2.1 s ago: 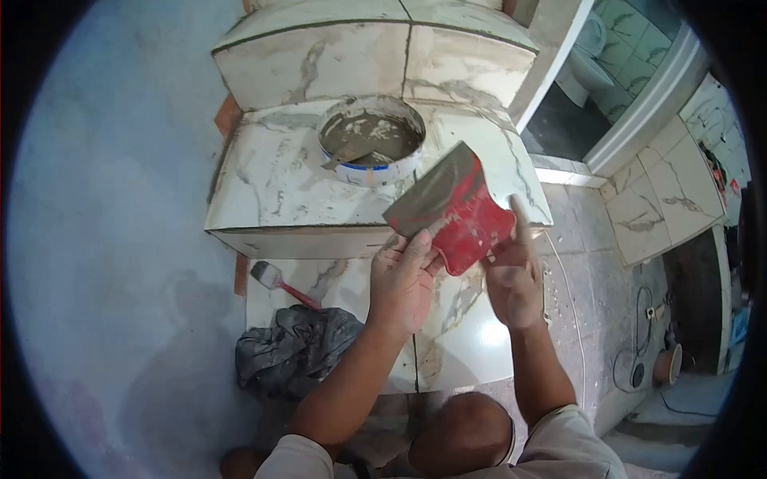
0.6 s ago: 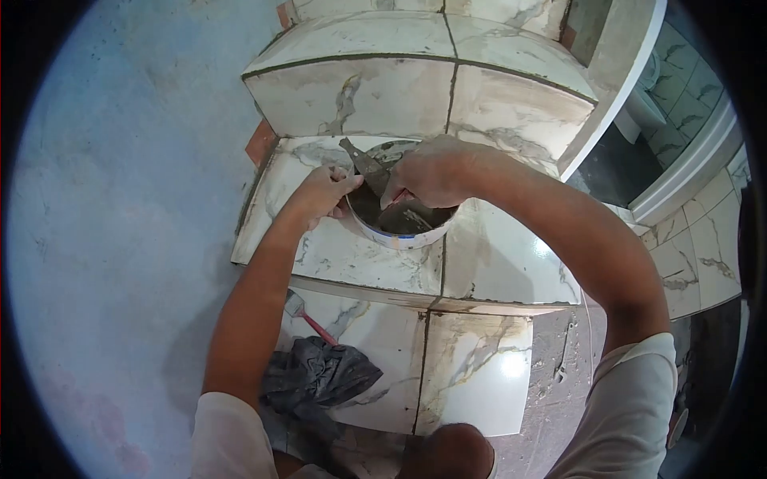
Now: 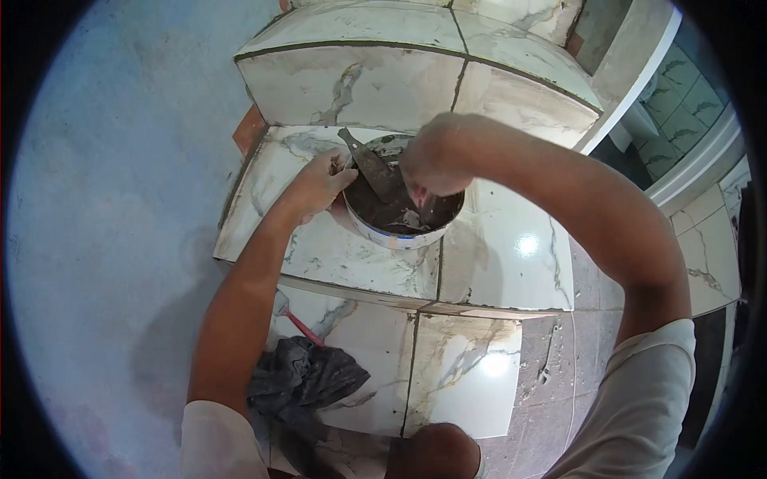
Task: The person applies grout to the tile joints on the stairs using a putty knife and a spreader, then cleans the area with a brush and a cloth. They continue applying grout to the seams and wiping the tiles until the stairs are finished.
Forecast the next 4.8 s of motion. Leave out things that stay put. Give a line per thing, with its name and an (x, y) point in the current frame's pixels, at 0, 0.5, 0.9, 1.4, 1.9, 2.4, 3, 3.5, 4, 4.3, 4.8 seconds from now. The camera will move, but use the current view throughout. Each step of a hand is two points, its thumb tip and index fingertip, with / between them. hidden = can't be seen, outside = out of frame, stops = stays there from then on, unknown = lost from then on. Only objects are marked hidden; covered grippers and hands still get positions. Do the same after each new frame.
red wide spreader: (422, 198) (493, 195) (340, 339) (233, 283) (229, 262) (228, 257) (235, 261) (231, 282) (232, 260) (229, 260) (231, 271)
red-handled paintbrush: (291, 317) (291, 317) (291, 309) (280, 340) (266, 350) (267, 366) stops
left hand: (357, 169)/(342, 172) (300, 316)/(292, 322) (300, 325)/(290, 317) (269, 332)/(259, 324) (275, 339)/(264, 329) (240, 362)/(223, 356) (308, 453)/(287, 443) (313, 462)/(290, 453) (325, 439)/(304, 431) (322, 443)/(301, 432) (308, 454)/(284, 446)
right hand: (438, 178)/(424, 189) (524, 196)/(500, 164) (352, 366)/(348, 317) (259, 312)/(239, 298) (254, 286)/(235, 276) (271, 287)/(266, 274) (253, 290)/(241, 273) (256, 313)/(246, 301) (255, 284)/(250, 274) (252, 294)/(254, 284) (254, 302)/(244, 287)

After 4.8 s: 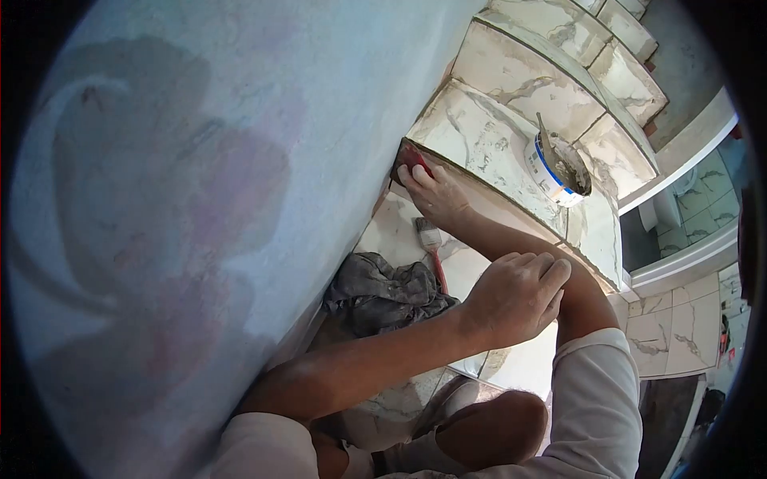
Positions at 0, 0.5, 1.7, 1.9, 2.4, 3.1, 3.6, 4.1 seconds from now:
red wide spreader: (411, 158) (409, 151) (421, 169) (410, 162) (412, 149) (409, 182) (407, 166) (435, 205)
left hand: (556, 290)/(563, 266) (561, 286)/(568, 261) (552, 281)/(558, 258) (549, 279)/(556, 256) (544, 277)/(551, 253) (420, 200)/(399, 190) (418, 180)/(419, 174) (418, 202)/(420, 211)
right hand: (419, 194)/(414, 179) (413, 191)/(415, 179) (428, 215)/(428, 201) (421, 195)/(417, 182) (416, 187)/(418, 178) (419, 212)/(410, 198) (409, 198)/(404, 186) (440, 242)/(440, 236)

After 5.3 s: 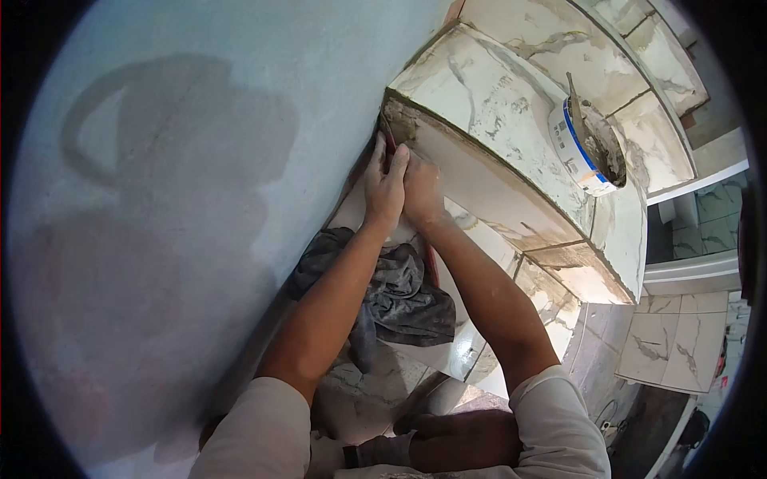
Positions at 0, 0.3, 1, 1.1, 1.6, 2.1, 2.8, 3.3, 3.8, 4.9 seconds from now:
red wide spreader: (389, 141) (406, 145) (400, 126) (409, 127) (401, 113) (401, 159) (414, 187) (502, 189) (512, 181) (528, 228)
metal putty knife: (578, 111) (578, 111) (578, 111) (578, 111) (578, 111) (578, 111) (578, 111) (572, 120) (610, 160) (592, 273)
left hand: (401, 143)/(385, 128) (419, 160)/(406, 139) (417, 134)/(389, 121) (426, 141)/(397, 123) (418, 127)/(394, 109) (443, 181)/(391, 148) (415, 190)/(418, 164) (505, 216)/(500, 176) (521, 203)/(516, 167) (518, 245)/(529, 225)
right hand: (396, 159)/(398, 159) (406, 174)/(409, 170) (410, 142)/(413, 145) (417, 149)/(421, 150) (411, 131)/(416, 138) (418, 176)/(416, 162) (512, 237)/(523, 221) (565, 84)/(568, 61) (637, 173)/(635, 164) (611, 302)/(630, 278)

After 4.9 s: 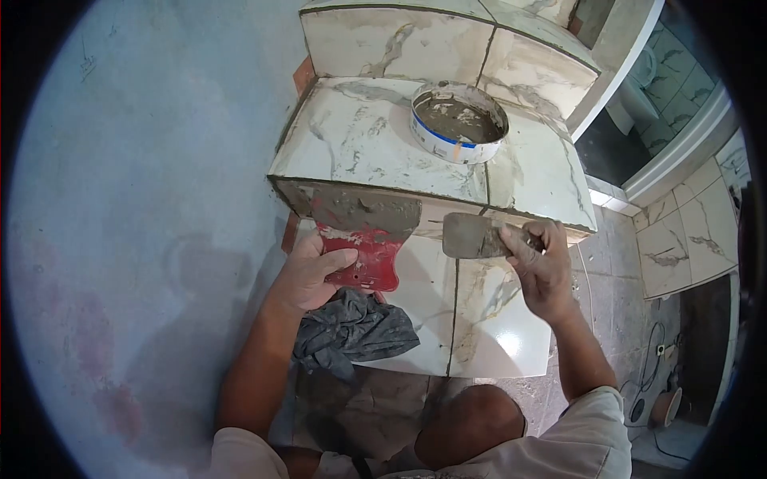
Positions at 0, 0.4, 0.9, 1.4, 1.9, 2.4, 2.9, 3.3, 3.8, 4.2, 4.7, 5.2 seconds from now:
red wide spreader: (363, 237) (370, 241) (366, 242) (400, 277) (383, 297) (391, 319) (361, 265) (337, 248) (365, 269) (341, 279) (356, 281) (357, 294)
metal putty knife: (483, 237) (468, 227) (459, 222) (418, 240) (449, 274) (445, 271) (492, 119) (410, 206) (365, 226) (429, 269) (449, 244) (423, 282)
left hand: (353, 255)/(370, 233) (365, 253)/(375, 224) (367, 259)/(376, 230) (399, 287)/(399, 271) (368, 311)/(386, 278) (367, 332)/(391, 306) (354, 275)/(362, 254) (333, 259)/(337, 232) (354, 279)/(356, 265) (322, 293)/(343, 257) (334, 293)/(351, 258) (336, 307)/(360, 272)
right hand: (508, 255)/(501, 225) (491, 252)/(482, 221) (483, 246)/(474, 215) (446, 263)/(434, 234) (472, 253)/(490, 276) (457, 249)/(472, 265) (497, 112)/(496, 105) (444, 224)/(425, 198) (397, 247)/(380, 220) (441, 241)/(445, 260) (462, 222)/(461, 233) (431, 255)/(435, 264)

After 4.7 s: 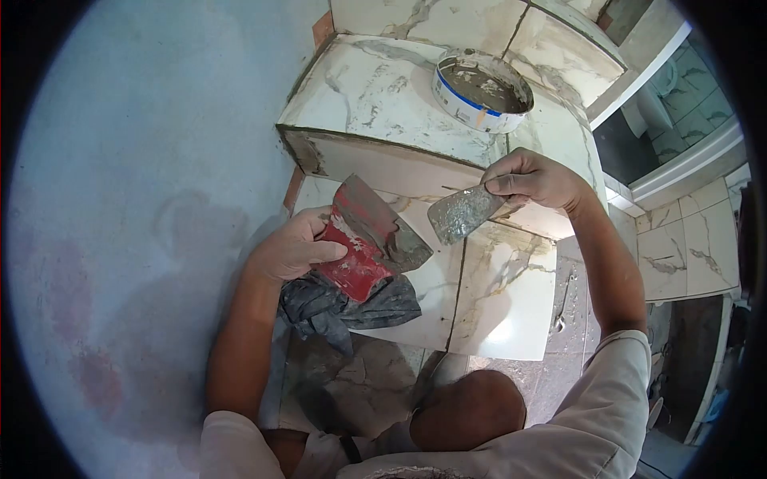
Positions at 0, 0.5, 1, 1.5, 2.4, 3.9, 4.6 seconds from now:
red wide spreader: (368, 239) (368, 254) (354, 191) (356, 198) (381, 247) (342, 173) (313, 167)
metal putty knife: (467, 211) (436, 248) (450, 203) (421, 211) (451, 225) (504, 103) (504, 103)
left hand: (344, 250)/(363, 214) (345, 266)/(372, 230) (349, 203)/(351, 178) (359, 225)/(364, 189) (342, 264)/(371, 227) (355, 219)/(346, 210) (322, 168)/(302, 169)
right hand: (487, 187)/(483, 199) (452, 218)/(453, 229) (482, 238)/(467, 205) (456, 242)/(437, 211) (474, 195)/(470, 207) (358, 186)/(350, 175) (329, 178)/(328, 170)

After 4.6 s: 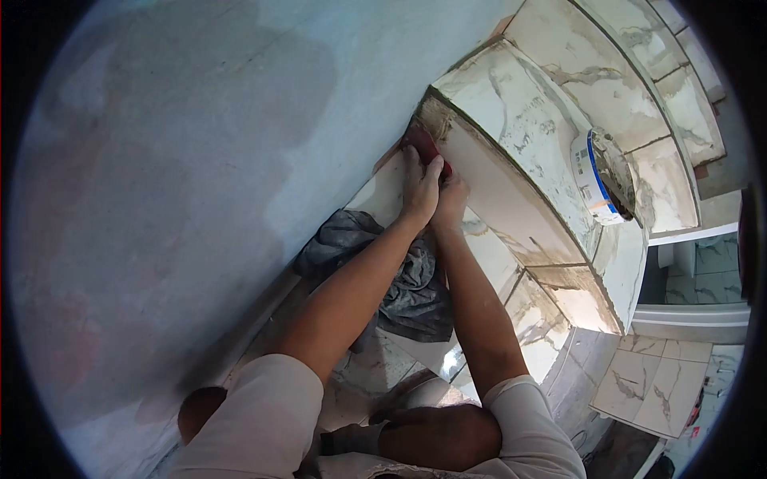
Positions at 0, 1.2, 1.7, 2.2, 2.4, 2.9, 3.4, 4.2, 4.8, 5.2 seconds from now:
red wide spreader: (424, 146) (429, 163) (433, 156) (420, 147) (423, 140) (424, 160) (433, 161) (423, 142) (430, 159) (418, 140)
left hand: (439, 154)/(408, 140) (450, 176)/(437, 148) (454, 168)/(427, 147) (444, 153)/(412, 139) (449, 152)/(416, 140) (456, 175)/(430, 145) (452, 179)/(440, 148) (439, 153)/(419, 137) (443, 170)/(435, 149) (431, 151)/(413, 134)
right hand: (435, 167)/(435, 158) (420, 193)/(428, 182) (432, 181)/(436, 170) (426, 169)/(429, 164) (432, 168)/(436, 166) (436, 189)/(437, 185) (430, 192)/(435, 184) (422, 172)/(427, 169) (423, 187)/(429, 181) (414, 172)/(419, 166)

